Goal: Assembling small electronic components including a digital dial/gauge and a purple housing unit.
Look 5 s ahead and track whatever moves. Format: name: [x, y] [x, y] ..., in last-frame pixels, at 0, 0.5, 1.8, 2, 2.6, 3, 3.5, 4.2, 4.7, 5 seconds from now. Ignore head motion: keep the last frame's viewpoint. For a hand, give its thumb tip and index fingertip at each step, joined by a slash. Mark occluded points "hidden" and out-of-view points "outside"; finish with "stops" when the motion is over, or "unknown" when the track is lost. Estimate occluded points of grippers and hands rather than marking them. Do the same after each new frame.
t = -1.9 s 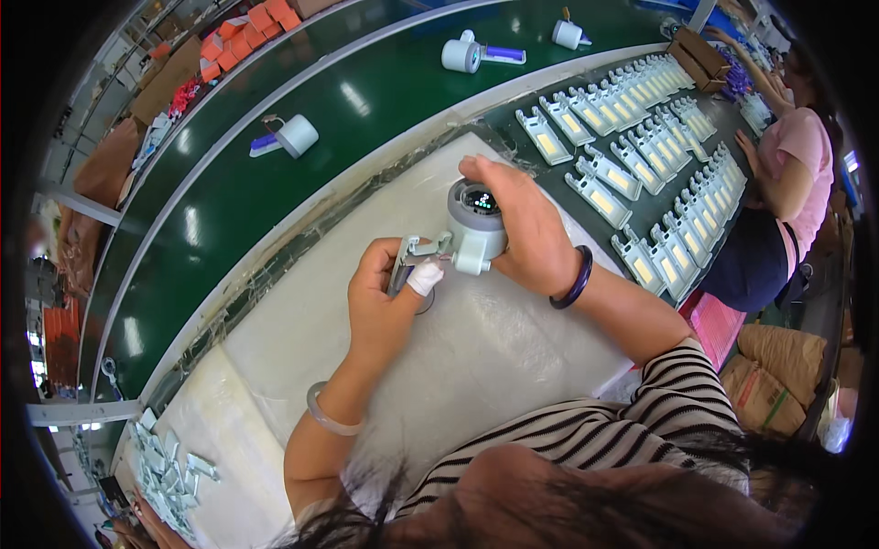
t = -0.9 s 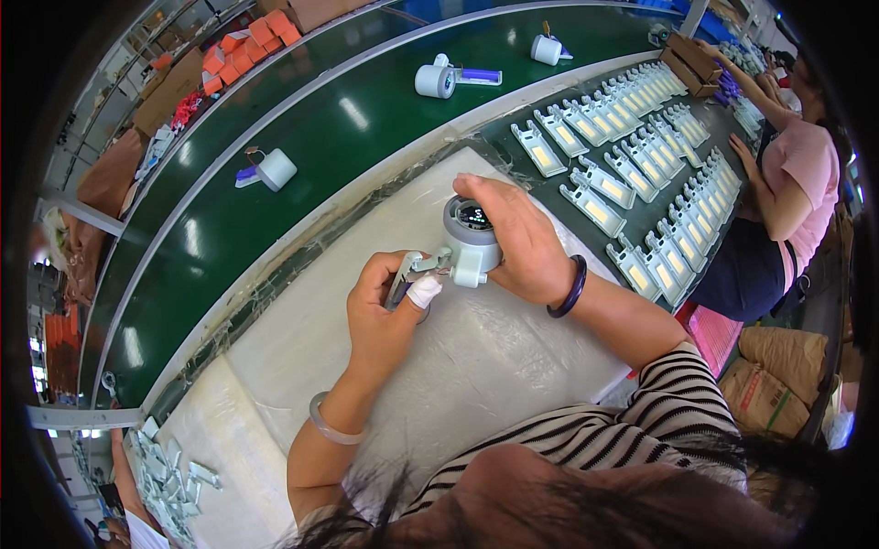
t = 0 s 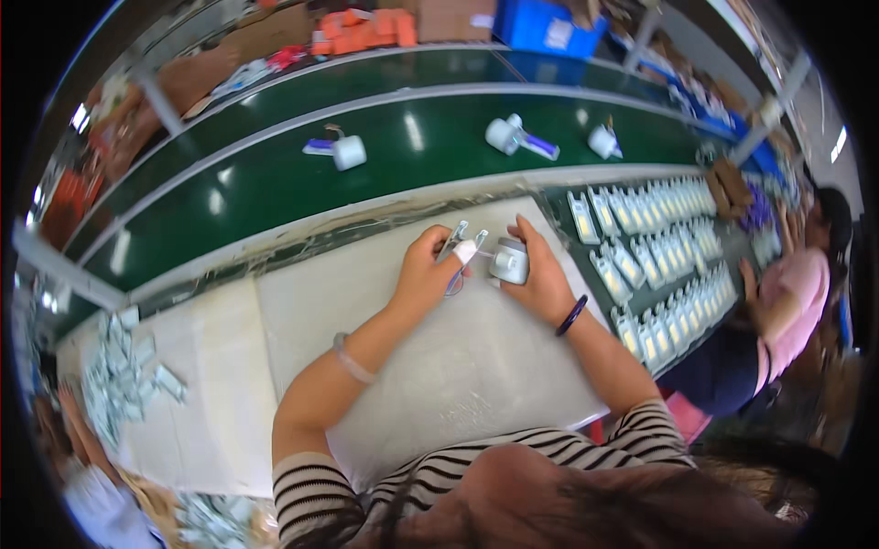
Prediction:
mint handheld fan assembly with purple battery: [488, 258] [241, 215] [210, 250] stops
mint handheld fan assembly with purple battery: [339, 151] [339, 151] [460, 297] [451, 315] [445, 330] [438, 326] [429, 321] [431, 329] stops
left hand: [466, 244]/[461, 239] [293, 170]/[286, 174] [409, 303]/[422, 273] [401, 305]/[401, 270] [399, 330]/[385, 301] [413, 334]/[401, 307] [397, 328]/[402, 301] [415, 346]/[406, 315] stops
right hand: [500, 278]/[520, 214] [412, 163]/[418, 150] [450, 282]/[443, 274] [438, 310]/[430, 309] [436, 330]/[427, 340] [449, 305]/[440, 294] [435, 314]/[417, 301] [434, 331]/[421, 317] stops

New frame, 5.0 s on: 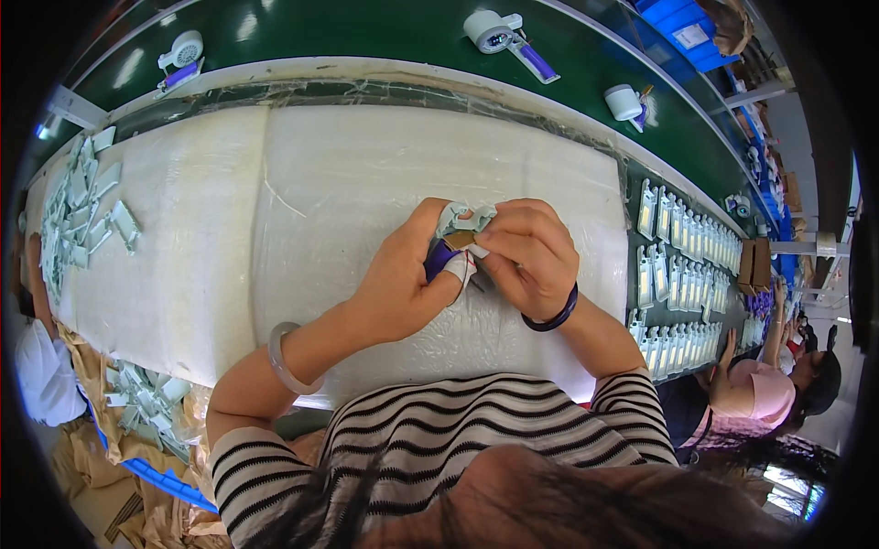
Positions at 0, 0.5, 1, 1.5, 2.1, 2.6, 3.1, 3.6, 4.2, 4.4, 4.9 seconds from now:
left hand: [452, 259]/[467, 218] [466, 257]/[474, 219] [468, 248]/[466, 226] [473, 247]/[464, 219] [470, 254]/[464, 214] [461, 255]/[468, 213] [464, 259]/[470, 216] [458, 253]/[466, 222] [474, 265]/[472, 206] stops

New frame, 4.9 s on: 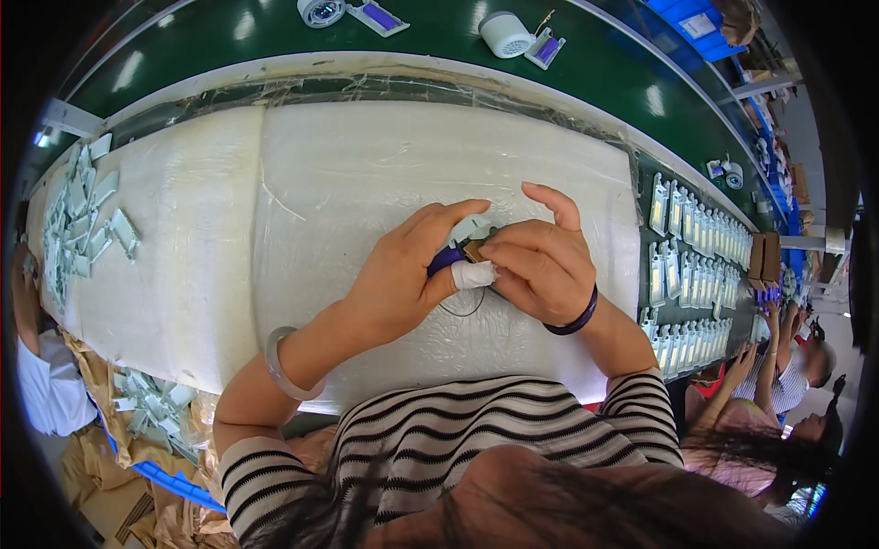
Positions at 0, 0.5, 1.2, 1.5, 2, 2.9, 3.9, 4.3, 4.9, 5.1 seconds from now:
mint handheld fan assembly with purple battery: [466, 244] [462, 245] [456, 244] [473, 237] [482, 271] [480, 227] [502, 230] [500, 231] [493, 223] [482, 201]
left hand: [480, 271]/[482, 204] [475, 265]/[482, 207] [475, 257]/[480, 215] [472, 252]/[474, 219] [465, 268]/[477, 236] [425, 204]/[419, 191] [414, 199]/[415, 181] [413, 201]/[413, 184] [412, 192]/[414, 178] [402, 173]/[403, 155]
right hand: [494, 263]/[491, 252] [493, 261]/[489, 248] [490, 256]/[484, 245] [487, 250]/[483, 240] [481, 284]/[458, 222] [501, 235]/[491, 189] [491, 207]/[475, 187] [489, 206]/[474, 189] [491, 198]/[475, 183] [502, 164]/[482, 165]

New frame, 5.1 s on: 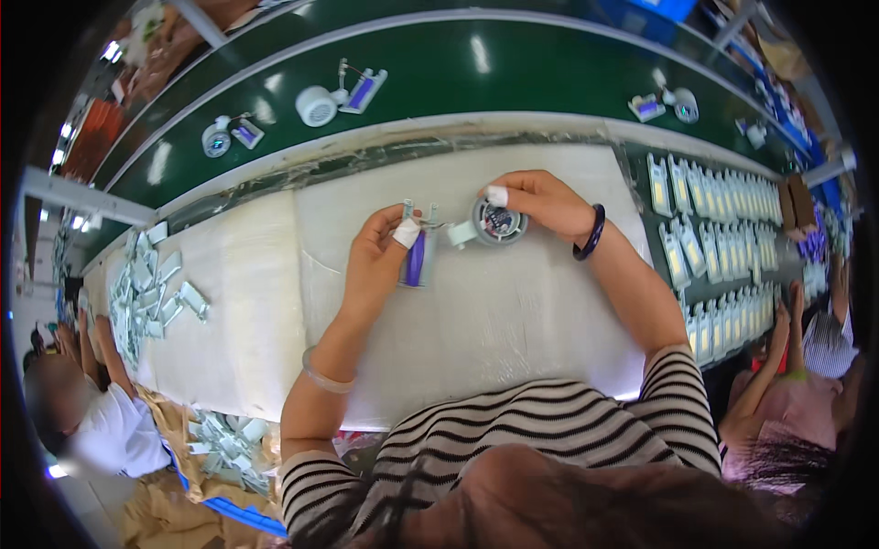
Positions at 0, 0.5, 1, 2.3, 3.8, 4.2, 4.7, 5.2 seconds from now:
mint handheld fan assembly with purple battery: [463, 231] [296, 100] stops
mint handheld fan assembly with purple battery: [229, 136] [213, 142] [219, 136] [334, 154] [458, 196] stops
mint handheld fan assembly with purple battery: [336, 99] [336, 99] [327, 102] [452, 308] stops
left hand: [411, 222]/[411, 207] [255, 131]/[238, 131] [245, 129]/[237, 131] [308, 168]/[320, 143] [457, 174]/[467, 158] [468, 206]/[472, 167] [477, 218]/[479, 176] [482, 221]/[480, 177]
right hand: [492, 194]/[481, 199] [495, 122]/[486, 113] [340, 95]/[349, 53] [470, 220]/[436, 178] [509, 193]/[499, 174] [505, 202]/[495, 188] stops

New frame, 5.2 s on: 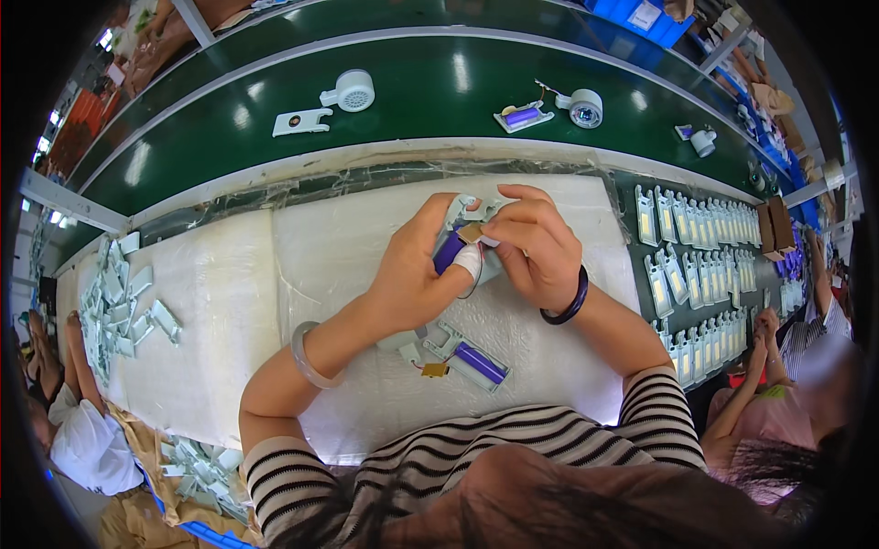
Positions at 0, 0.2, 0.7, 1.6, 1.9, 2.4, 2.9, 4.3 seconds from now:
mint handheld fan assembly with purple battery: [464, 237] [460, 237] [457, 240] [455, 243] [456, 242] [445, 218] [505, 195] [502, 195]
left hand: [470, 257]/[469, 210] [468, 258]/[470, 209] [468, 249]/[473, 205] [470, 241]/[468, 221] [462, 219]/[467, 210] [428, 181]/[441, 183] [416, 186]/[410, 184] [415, 194]/[410, 190]
right hand: [491, 241]/[488, 229] [493, 242]/[488, 229] [493, 237]/[487, 226] [492, 240]/[485, 231] [488, 236]/[482, 223] [449, 261]/[456, 183] [480, 215]/[494, 158] [481, 214]/[491, 160]

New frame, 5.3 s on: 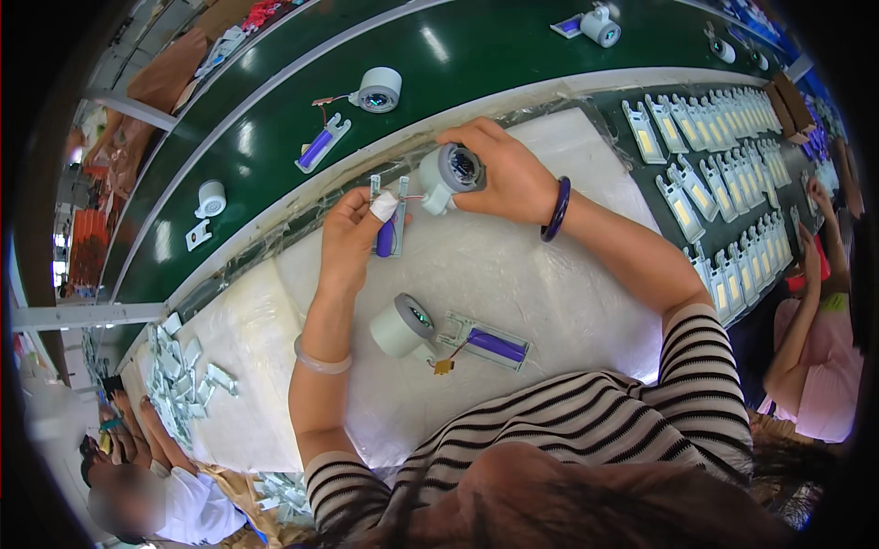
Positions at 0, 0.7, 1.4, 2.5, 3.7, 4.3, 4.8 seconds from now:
mint handheld fan assembly with purple battery: [423, 192] [369, 56] stops
mint handheld fan assembly with purple battery: [353, 113] [344, 125] [417, 198] [396, 195] [398, 217] stops
left hand: [389, 197]/[391, 194] [340, 149]/[329, 134] [397, 200]/[383, 165] [402, 190]/[402, 165] [423, 219]/[411, 173] [428, 223]/[415, 177] [422, 206]/[413, 167]
right hand: [460, 197]/[447, 138] [394, 98]/[369, 67] [435, 188]/[429, 179] [447, 176]/[427, 157] [448, 199]/[433, 190] stops

